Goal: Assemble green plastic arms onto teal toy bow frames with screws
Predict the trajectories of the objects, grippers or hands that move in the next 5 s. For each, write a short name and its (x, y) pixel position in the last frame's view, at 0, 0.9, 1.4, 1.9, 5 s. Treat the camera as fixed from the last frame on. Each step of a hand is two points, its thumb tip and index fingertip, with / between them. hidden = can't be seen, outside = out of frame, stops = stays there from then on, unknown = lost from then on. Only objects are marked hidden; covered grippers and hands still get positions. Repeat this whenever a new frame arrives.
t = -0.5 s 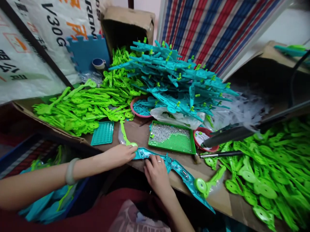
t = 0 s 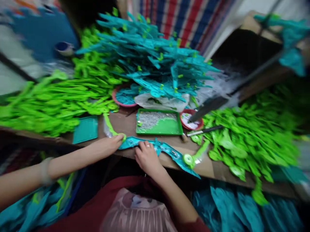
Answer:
teal bow frame half with open inner side: (157, 147) (157, 146) (157, 146) (152, 147) (142, 156)
right hand: (135, 154)/(136, 152) (136, 152)/(137, 150) (135, 153)/(136, 151) (123, 143)/(124, 144) (127, 148)/(110, 136)

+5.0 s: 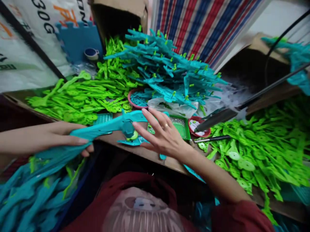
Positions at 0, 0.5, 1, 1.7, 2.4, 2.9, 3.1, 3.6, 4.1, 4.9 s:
teal bow frame half with open inner side: (162, 155) (162, 155) (163, 143) (162, 142) (158, 144) (163, 146) (161, 151) (161, 151) (161, 151) hidden
teal bow frame cover half: (82, 137) (177, 134) (175, 127) (175, 127) (175, 127) (178, 127) (173, 129) (158, 143) (160, 145) (164, 147)
left hand: (88, 127)/(91, 133) (124, 117)/(125, 116) (140, 150)/(145, 142) (139, 146)/(141, 140) (141, 146)/(143, 141) (144, 146)/(146, 139) (133, 151)/(134, 143) (121, 149)/(118, 142) (137, 153)/(141, 146) (158, 153)/(168, 148)
right hand: (144, 143)/(135, 129) (182, 143)/(178, 127) (178, 135)/(176, 125) (143, 138)/(142, 140) (158, 133)/(157, 131) (172, 127)/(170, 120) (167, 131)/(164, 122) (156, 143)/(152, 135) (161, 143)/(162, 136) (204, 172)/(203, 166)

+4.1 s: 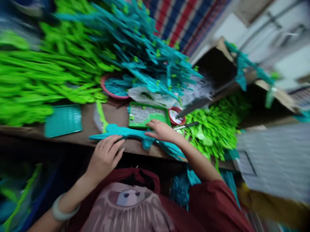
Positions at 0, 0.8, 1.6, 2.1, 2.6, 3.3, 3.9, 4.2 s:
teal bow frame half with open inner side: (147, 145) hidden hidden hidden hidden (155, 151) (174, 158) (175, 160)
teal bow frame cover half: (147, 137) (150, 138) (165, 139) (170, 140) (168, 147) (170, 149) stops
green arm with clear blade: (177, 148) (177, 148) (183, 143) (183, 145) (183, 145) (183, 145) (188, 149) (188, 149)
left hand: (122, 149)/(126, 141) (144, 145)/(153, 138) (162, 155)/(174, 144) (168, 157)/(172, 145) (171, 155)/(176, 145) (168, 153)/(174, 146) (171, 144)/(174, 136) (170, 144)/(174, 137)
right hand: (146, 135)/(146, 128) (184, 154)/(183, 149) (178, 159)/(173, 157) (185, 161)/(186, 159) (172, 156)/(171, 156) (172, 156)/(171, 156) (182, 159)/(179, 157) (180, 154)/(178, 153)

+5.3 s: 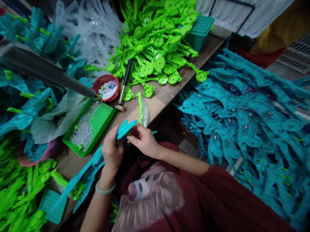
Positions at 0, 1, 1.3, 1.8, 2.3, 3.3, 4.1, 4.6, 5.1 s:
teal bow frame half with open inner side: (93, 174) (98, 169) (95, 172) (98, 168) (97, 147) hidden hidden hidden hidden
teal bow frame cover half: (99, 155) (100, 155) (102, 156) (100, 159) (87, 166) (89, 160) (96, 154) (101, 153) (103, 150)
green arm with clear blade: (142, 110) (140, 109) (140, 109) (139, 111) (136, 108) (135, 106) (137, 108) stops
left hand: (120, 137)/(117, 126) (122, 139)/(125, 130) (125, 140)/(130, 130) (121, 143)/(123, 132) (121, 149)/(116, 143) (115, 143)/(112, 130) (133, 140)/(119, 124) (133, 137)/(121, 122) (135, 139)/(129, 125)
right hand: (127, 137)/(126, 132) (150, 130)/(150, 124) (145, 139)/(147, 129) (146, 137)/(143, 130) (135, 135)/(132, 134) (130, 134)/(126, 132) (136, 129)/(130, 123) (136, 128)/(131, 124) (143, 120)/(140, 122)

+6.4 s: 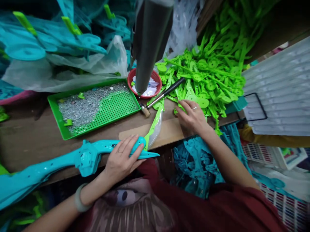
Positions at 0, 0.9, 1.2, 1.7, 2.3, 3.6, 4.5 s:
teal bow frame cover half: (87, 159) (105, 148) (105, 149) (105, 160) (105, 168) (98, 166) (98, 164)
left hand: (141, 157)/(143, 146) (143, 159)/(143, 146) (146, 156)/(147, 137) stops
right hand: (175, 117)/(172, 112) (161, 155)/(158, 145) (156, 168)/(153, 164) (145, 157)/(145, 151) (143, 152)/(142, 152) (165, 152)/(160, 146) (164, 156)/(159, 151)

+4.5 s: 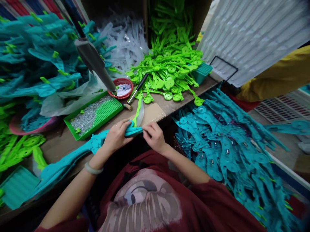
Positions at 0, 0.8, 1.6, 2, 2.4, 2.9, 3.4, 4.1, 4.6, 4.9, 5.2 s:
teal bow frame cover half: (96, 143) (94, 139) (96, 143) (95, 144) (83, 149) (73, 159) (76, 159) (84, 154) (74, 165) (68, 168) (65, 168)
green arm with clear blade: (39, 159) (39, 159) (39, 159) (39, 159) (39, 159) (39, 159) (39, 159) (40, 176) (55, 176) stops
left hand: (132, 136)/(132, 123) (133, 134)/(134, 121) (135, 134)/(134, 121) (132, 135)/(136, 126) (72, 190)/(68, 189) (46, 195)/(64, 183) (57, 188)/(71, 181) (59, 195)/(64, 190) (75, 190)/(75, 190) (75, 192)/(77, 188) (74, 192)/(76, 188)
right hand: (145, 129)/(142, 128) (143, 127)/(137, 124) (142, 142)/(139, 138) (140, 112)/(136, 110) (91, 153)/(81, 150) (72, 180)/(59, 174) (75, 183)/(63, 178) (85, 161)/(70, 160) (75, 190)/(56, 179) stops

